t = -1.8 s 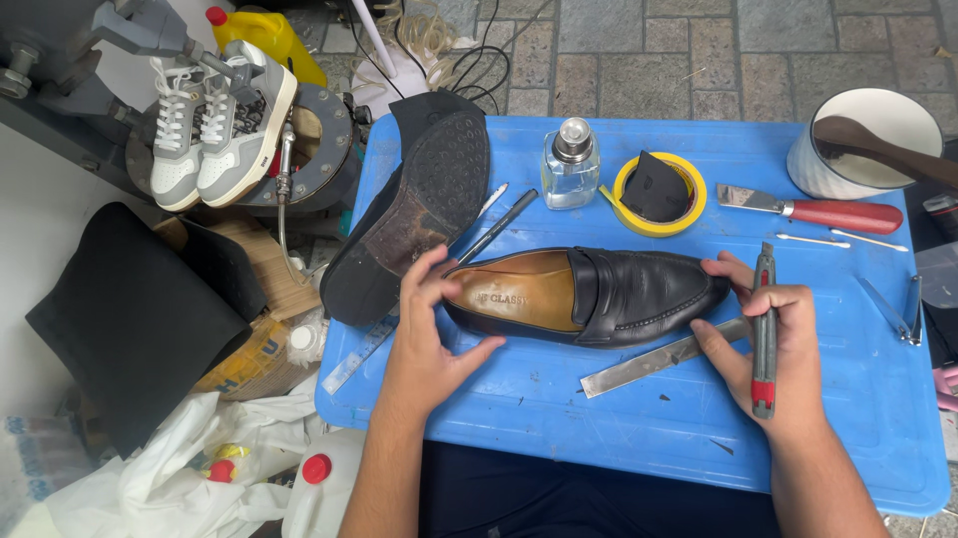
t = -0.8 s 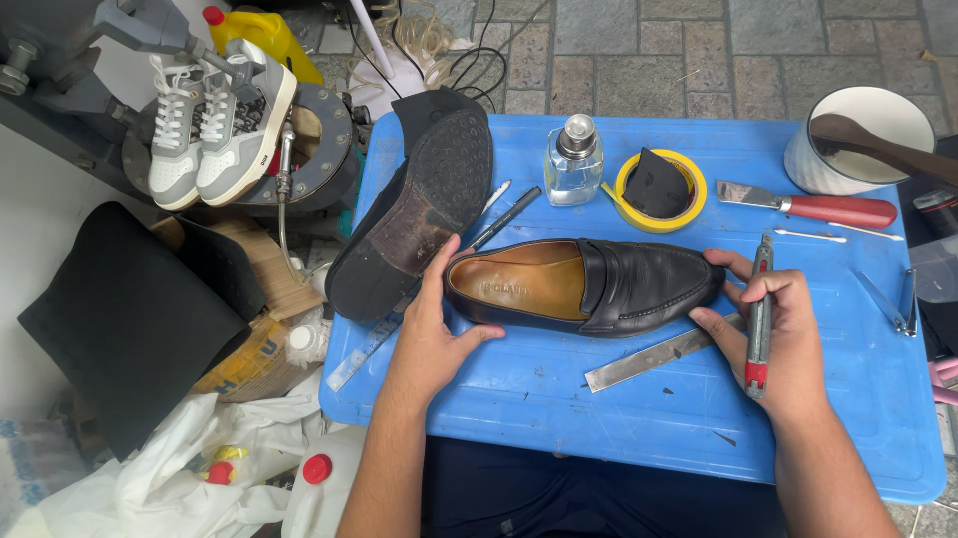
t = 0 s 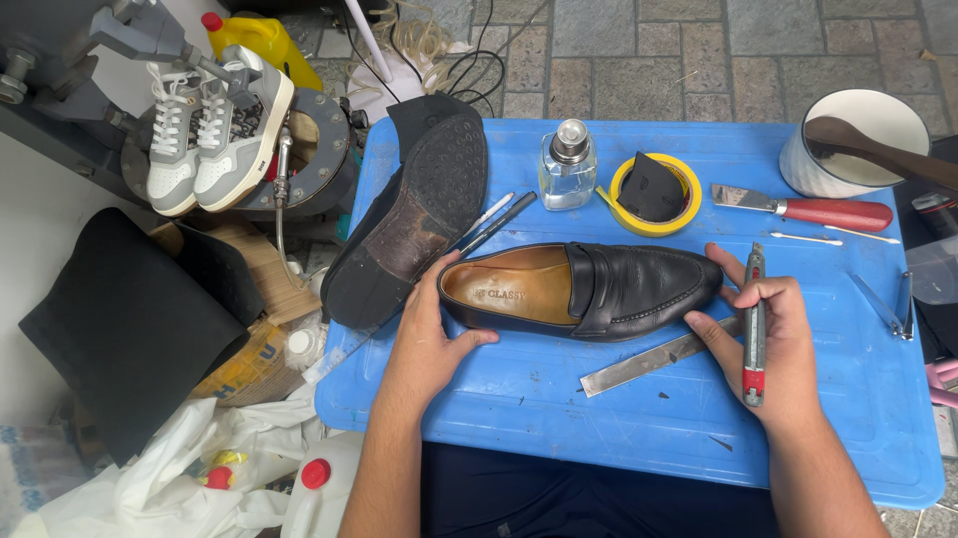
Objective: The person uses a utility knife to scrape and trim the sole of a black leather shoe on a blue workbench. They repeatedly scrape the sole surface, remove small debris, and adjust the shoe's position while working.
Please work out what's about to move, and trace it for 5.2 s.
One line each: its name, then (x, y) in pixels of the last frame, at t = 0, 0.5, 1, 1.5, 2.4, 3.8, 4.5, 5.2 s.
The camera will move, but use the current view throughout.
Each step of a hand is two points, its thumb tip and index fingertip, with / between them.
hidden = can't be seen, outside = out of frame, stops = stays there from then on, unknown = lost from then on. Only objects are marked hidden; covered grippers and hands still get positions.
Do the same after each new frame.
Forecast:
black leather loafer: (579, 290) (579, 288) (582, 298) (576, 299) (603, 266) (600, 275) (583, 274) (581, 282)
gray and red utility knife: (754, 326) (754, 326) (784, 327) (743, 282) (753, 255) (710, 212) stops
metal nail clipper: (895, 306) (895, 306) (895, 306) (895, 306) (895, 306) (877, 273) (724, 237) (684, 267)
left hand: (503, 341)/(453, 251) (502, 338)/(437, 244) (495, 340)/(428, 248) (485, 272)/(443, 265) (595, 250)/(594, 223) (585, 259)/(597, 234) (582, 261)/(586, 240) (584, 278)/(589, 244)
right hand: (691, 317)/(740, 301) (698, 313)/(741, 297) (721, 315)/(764, 295) (697, 265)/(722, 264) (695, 255)/(723, 250) (903, 256)/(898, 252) (759, 219)/(724, 220) (656, 267)/(712, 197)

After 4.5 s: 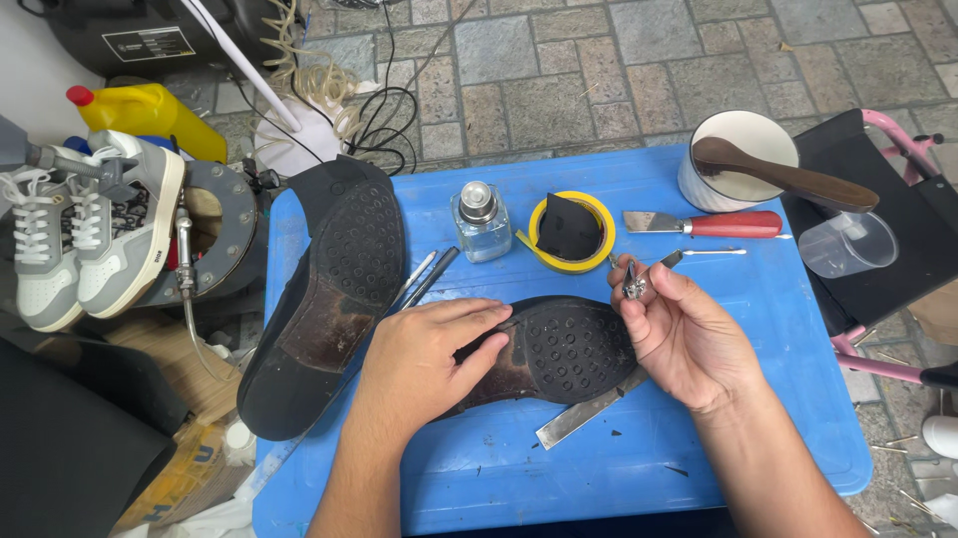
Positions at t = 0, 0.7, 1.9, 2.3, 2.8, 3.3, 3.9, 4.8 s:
metal nail clipper: (639, 276) (606, 316) (554, 323) (548, 325) (558, 338) (567, 309) (583, 286) (553, 321)
left hand: (503, 341)/(505, 316) (508, 357)/(509, 319) stops
right hand: (662, 269)/(633, 270) (576, 333)/(614, 263) (570, 347)/(530, 271) (563, 347)/(523, 279) (560, 345)/(530, 318) (557, 317)/(555, 299) (569, 295)/(575, 267) (558, 333)/(533, 295)

